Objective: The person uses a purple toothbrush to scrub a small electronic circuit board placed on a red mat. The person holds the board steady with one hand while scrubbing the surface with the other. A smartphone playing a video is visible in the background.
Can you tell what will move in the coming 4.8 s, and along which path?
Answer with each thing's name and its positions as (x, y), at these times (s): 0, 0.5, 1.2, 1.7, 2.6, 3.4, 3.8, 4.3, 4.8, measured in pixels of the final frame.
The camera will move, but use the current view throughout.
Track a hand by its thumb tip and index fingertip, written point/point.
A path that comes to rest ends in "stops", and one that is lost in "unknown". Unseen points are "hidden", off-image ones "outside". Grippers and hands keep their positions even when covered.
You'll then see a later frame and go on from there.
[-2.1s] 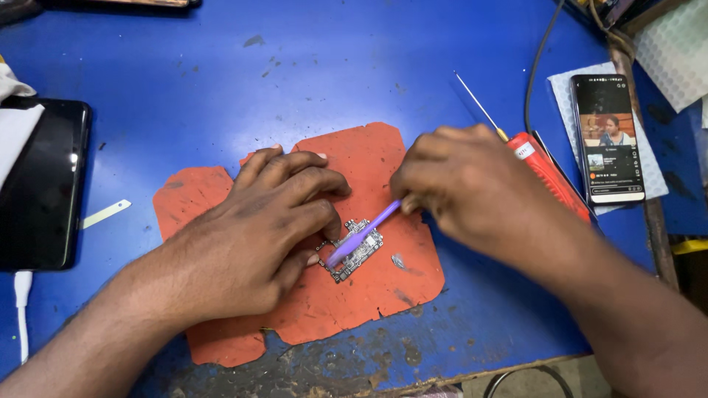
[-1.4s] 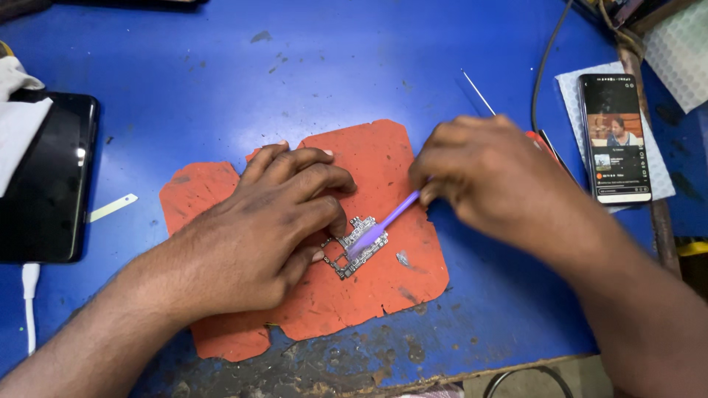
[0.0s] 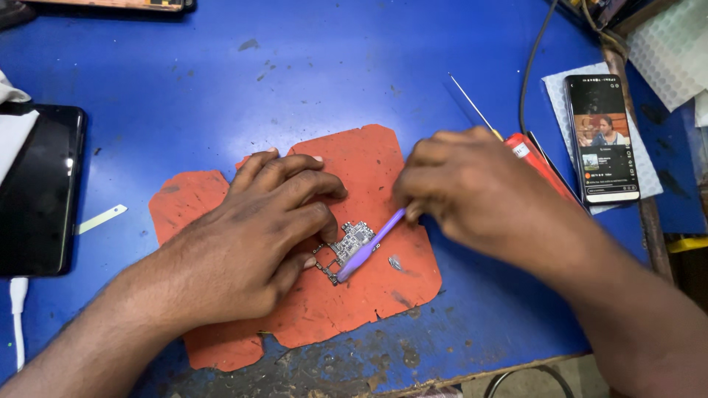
purple toothbrush: (398, 216) (412, 205) (423, 191) (313, 255) (281, 212) (283, 202) (301, 209) (295, 192) (293, 187)
left hand: (308, 258)/(323, 242) (313, 261)/(326, 245) (311, 261)/(323, 243) (342, 270)/(381, 232) (292, 225)/(302, 218) (301, 219)/(305, 218) (313, 227)/(317, 224) (309, 212)/(313, 208) (302, 203)/(310, 200)
right hand: (410, 210)/(403, 202) (420, 194)/(407, 190) (431, 184)/(425, 173) (386, 228)/(379, 220) (395, 185)/(394, 179) (393, 207)/(374, 197) (382, 216)/(367, 210) (384, 214)/(366, 204) (383, 214)/(384, 203)

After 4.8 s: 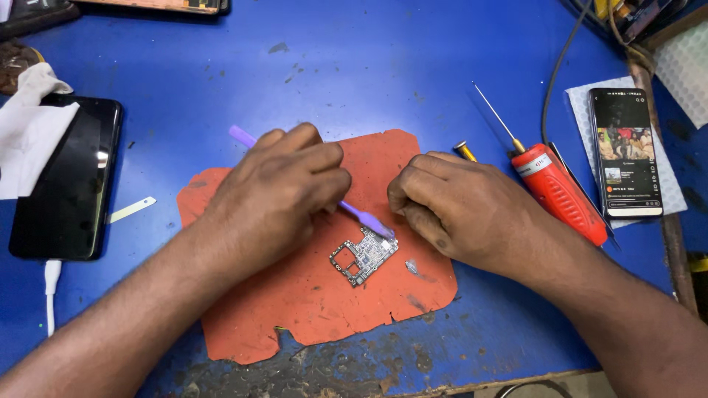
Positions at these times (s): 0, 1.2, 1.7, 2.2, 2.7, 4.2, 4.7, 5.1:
purple toothbrush: (314, 186) (299, 203) (298, 205) (311, 220) (296, 201) (306, 189) (324, 202) (315, 190)
left hand: (322, 202)/(331, 199) (302, 219)/(308, 222) (308, 221)/(308, 223) (312, 239)/(324, 240) (303, 223)/(313, 216) (324, 205)/(326, 204) (337, 226)/(342, 216) (330, 208)/(338, 200)

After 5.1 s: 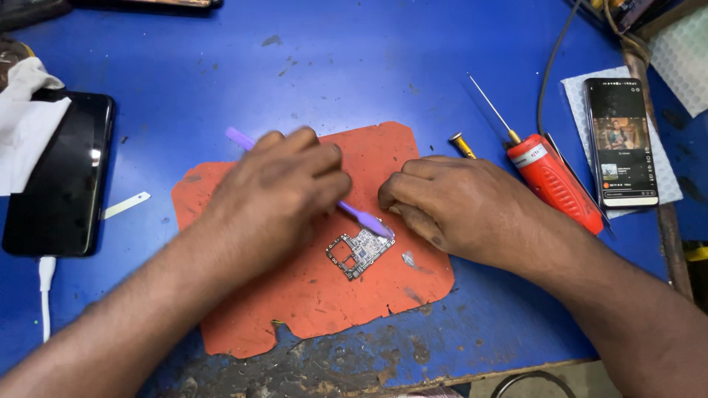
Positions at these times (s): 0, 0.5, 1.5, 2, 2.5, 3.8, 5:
purple toothbrush: (311, 186) (305, 180) (301, 199) (291, 191) (306, 211) (297, 202) (306, 206)
left hand: (326, 204)/(334, 196) (322, 196)/(324, 193) (316, 215)/(322, 212) (295, 214)/(314, 206) (316, 233)/(322, 230) (303, 226)/(315, 219) (318, 225)/(326, 222)

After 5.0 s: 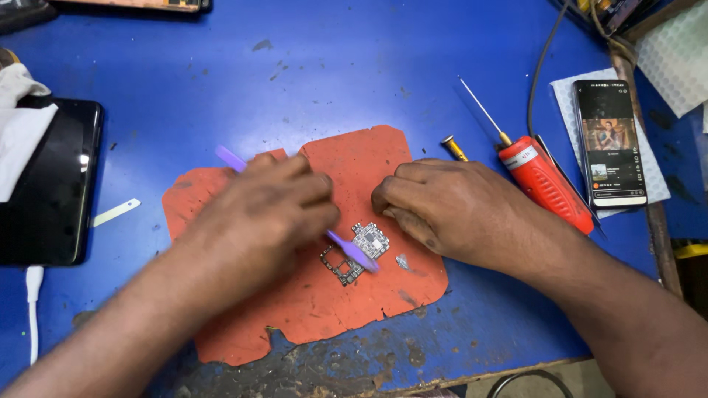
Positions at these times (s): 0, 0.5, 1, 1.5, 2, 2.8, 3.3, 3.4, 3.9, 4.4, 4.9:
purple toothbrush: (300, 211) (301, 206) (291, 189) (307, 195) (315, 205) (314, 201) (301, 189) (317, 208) (288, 194) (305, 219) (308, 221)
left hand: (311, 231)/(320, 227) (313, 228)/(319, 224) (298, 209)/(308, 206) (319, 215)/(327, 208) (333, 227)/(328, 224) (330, 225)/(331, 218) (315, 205)/(321, 201) (329, 231)/(328, 225) (303, 214)/(311, 210) (318, 237)/(325, 234) (324, 245)/(336, 233)

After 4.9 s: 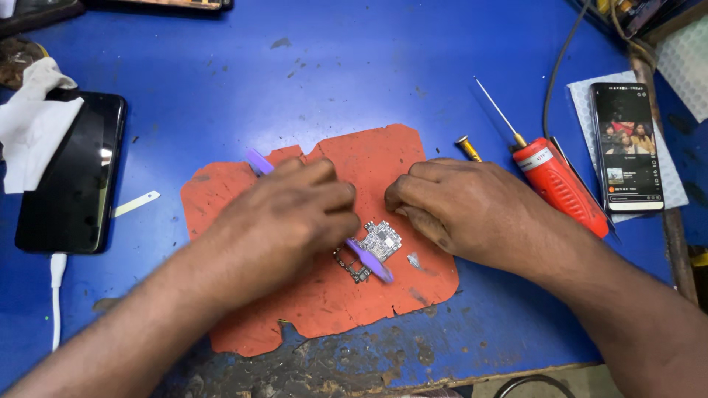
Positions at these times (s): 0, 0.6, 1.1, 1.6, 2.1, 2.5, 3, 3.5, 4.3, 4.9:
purple toothbrush: (321, 218) (320, 219) (302, 200) (313, 205) (319, 209) (323, 206) (319, 204) (312, 194) (318, 199) (322, 199)
left hand: (337, 242)/(348, 230) (328, 242)/(333, 240) (307, 218)/(320, 216) (327, 222)/(335, 217) (333, 230)/(333, 230) (337, 224)/(341, 219) (339, 223)/(334, 221) (328, 213)/(331, 210) (329, 217)/(341, 210) (336, 222)/(345, 214)

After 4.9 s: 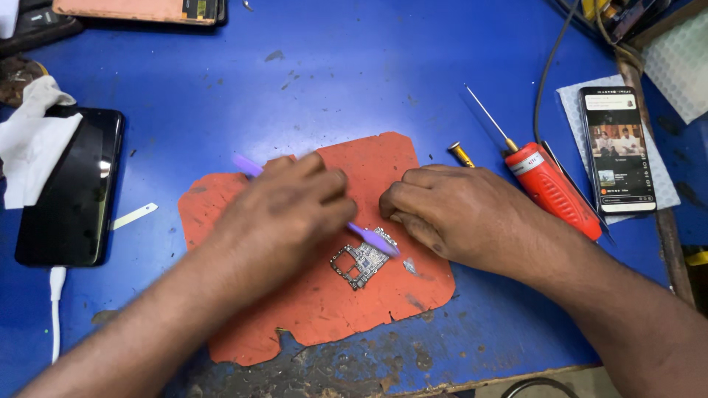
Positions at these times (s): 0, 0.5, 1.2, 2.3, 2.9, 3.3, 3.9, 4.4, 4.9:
purple toothbrush: (317, 207) (320, 213) (318, 199) (296, 202) (299, 208) (313, 222) (300, 206) (311, 203) (326, 212)
left hand: (332, 229)/(340, 221) (333, 233)/(337, 228) (334, 223)/(343, 212) (304, 225)/(318, 218) (301, 230)/(315, 228) (319, 245)/(330, 238) (310, 230)/(322, 223) (326, 223)/(334, 218) (343, 237)/(342, 230)

